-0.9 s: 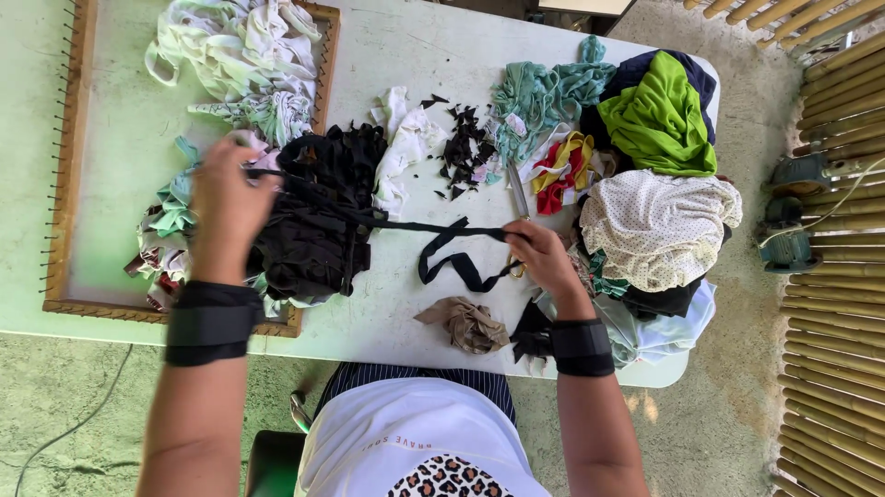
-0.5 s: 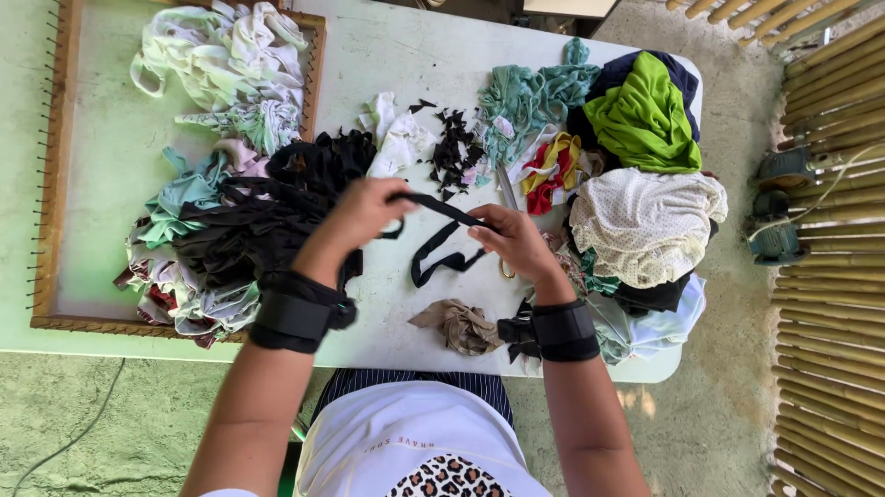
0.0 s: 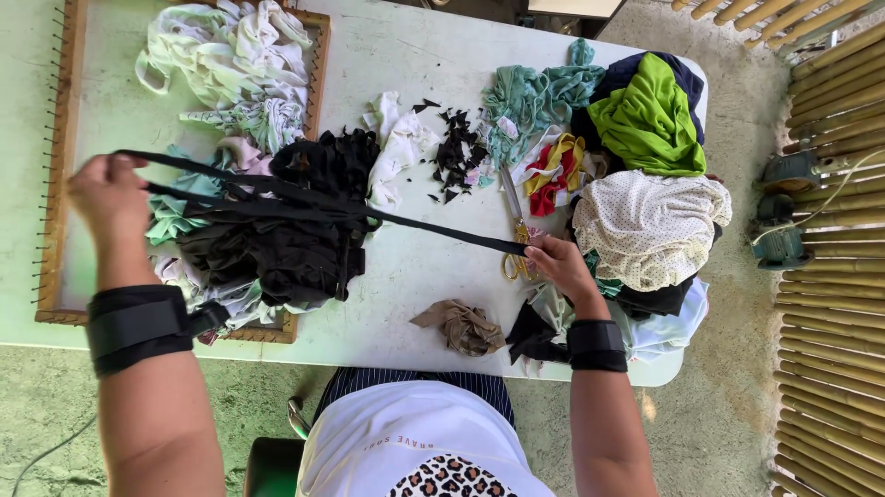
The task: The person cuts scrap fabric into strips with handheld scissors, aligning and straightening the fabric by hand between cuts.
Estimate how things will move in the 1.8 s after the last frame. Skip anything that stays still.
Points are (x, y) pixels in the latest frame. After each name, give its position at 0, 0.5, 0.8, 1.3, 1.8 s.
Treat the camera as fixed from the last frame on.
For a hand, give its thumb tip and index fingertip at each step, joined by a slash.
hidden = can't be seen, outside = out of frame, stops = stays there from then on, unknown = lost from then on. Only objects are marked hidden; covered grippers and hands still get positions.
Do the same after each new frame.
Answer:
long black fabric strip: (387, 217) (413, 235) (484, 227) (444, 240) (432, 259)
left hand: (130, 158)/(149, 163) (387, 214)/(389, 179) (471, 235)/(468, 233) (399, 247)/(387, 246) (366, 272)/(356, 280)
right hand: (529, 249)/(527, 257) (494, 237)/(476, 219) (510, 235)/(505, 221) (513, 217)/(510, 215) (515, 240)/(515, 235)

